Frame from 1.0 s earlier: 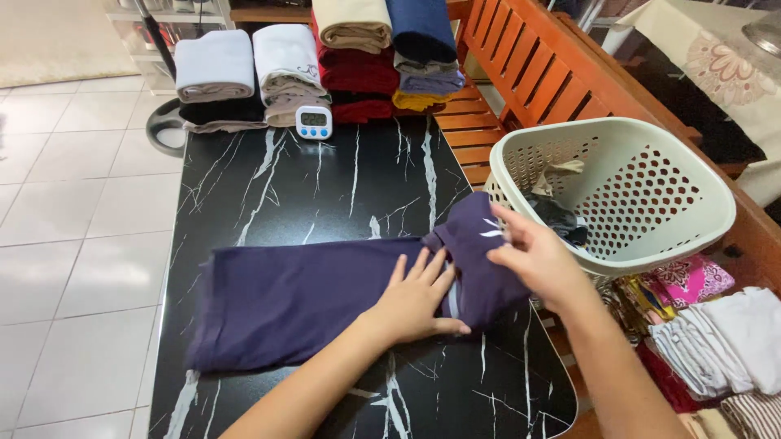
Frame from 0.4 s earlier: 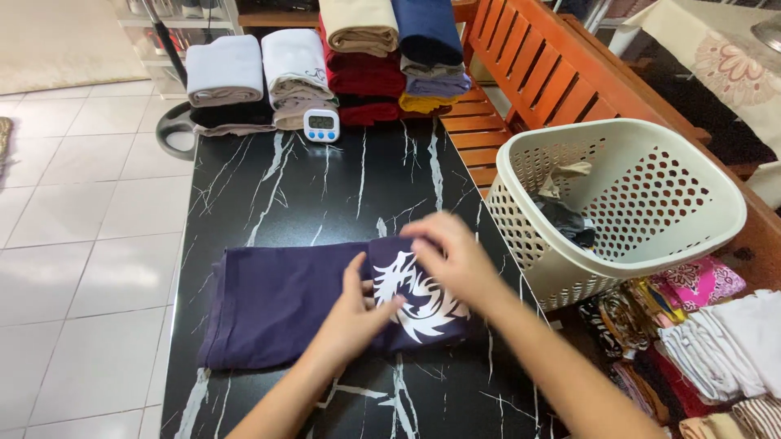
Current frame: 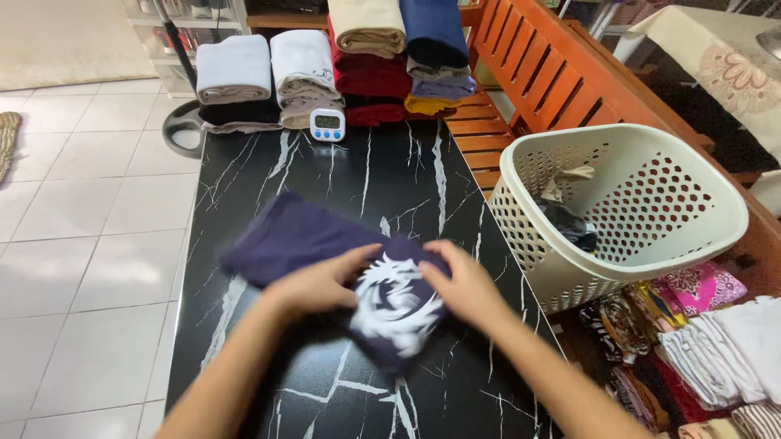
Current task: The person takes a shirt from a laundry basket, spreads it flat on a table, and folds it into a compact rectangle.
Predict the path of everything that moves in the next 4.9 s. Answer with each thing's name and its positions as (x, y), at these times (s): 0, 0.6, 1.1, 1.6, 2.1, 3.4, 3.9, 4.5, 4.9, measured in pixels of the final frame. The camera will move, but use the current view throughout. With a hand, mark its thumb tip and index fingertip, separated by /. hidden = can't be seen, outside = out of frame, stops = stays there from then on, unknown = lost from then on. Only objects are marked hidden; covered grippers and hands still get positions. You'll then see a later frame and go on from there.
left hand: (361, 299)/(374, 240) (332, 332)/(302, 340) (326, 325)/(293, 292) (330, 332)/(306, 289) (328, 233)/(313, 206) (319, 273)/(298, 264) (321, 337)/(310, 325) (325, 338)/(324, 317) (358, 420)/(341, 322)
right hand: (422, 271)/(428, 251) (397, 283)/(404, 268) (410, 273)/(412, 261) (341, 353)/(333, 297) (332, 386)/(324, 314) (397, 294)/(406, 266) (420, 297)/(409, 296) (417, 305)/(395, 273) (397, 404)/(370, 316)

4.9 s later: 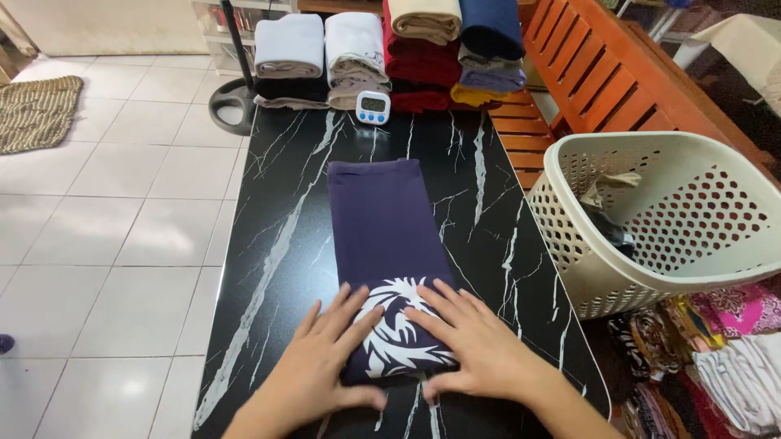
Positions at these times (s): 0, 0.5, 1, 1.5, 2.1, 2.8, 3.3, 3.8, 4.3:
purple shirt with white dragon print: (389, 268) (395, 253) (388, 251) (385, 253) (396, 290) (381, 262) (385, 260) (443, 246) (457, 207)
left hand: (387, 406)/(378, 309) (357, 292)/(351, 303) (355, 262)/(325, 234) (357, 342)/(358, 238) (355, 360)/(375, 295) (350, 248)/(330, 225) (368, 258)/(334, 268) (439, 247)/(437, 195) (413, 198)/(376, 168)
right hand: (425, 396)/(406, 307) (451, 292)/(447, 255) (424, 232)/(430, 221) (412, 333)/(406, 246) (459, 347)/(419, 297) (381, 244)/(385, 212) (370, 271)/(374, 226) (458, 246)/(449, 202) (474, 195)/(463, 197)

